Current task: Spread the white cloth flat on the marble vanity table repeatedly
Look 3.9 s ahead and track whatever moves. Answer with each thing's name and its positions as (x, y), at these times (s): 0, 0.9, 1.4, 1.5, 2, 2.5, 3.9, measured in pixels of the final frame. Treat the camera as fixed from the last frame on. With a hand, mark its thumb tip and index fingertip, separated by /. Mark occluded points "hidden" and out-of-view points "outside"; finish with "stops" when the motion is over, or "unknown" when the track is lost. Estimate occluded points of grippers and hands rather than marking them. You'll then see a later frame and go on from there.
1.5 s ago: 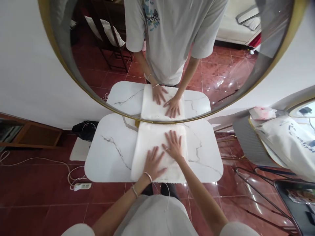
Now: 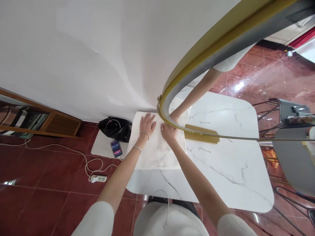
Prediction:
white cloth: (155, 141) (153, 143) (159, 170) (169, 172) (182, 181) (270, 217) hidden
left hand: (155, 124)/(155, 117) (146, 140)/(142, 130) (148, 174)/(144, 163) (158, 175)/(155, 163) (168, 151)/(164, 145) outside unknown
right hand: (163, 125)/(164, 121) (156, 134)/(154, 130) (152, 196)/(152, 174) (160, 196)/(162, 174) (174, 197)/(178, 178) (209, 197)/(225, 184) unknown

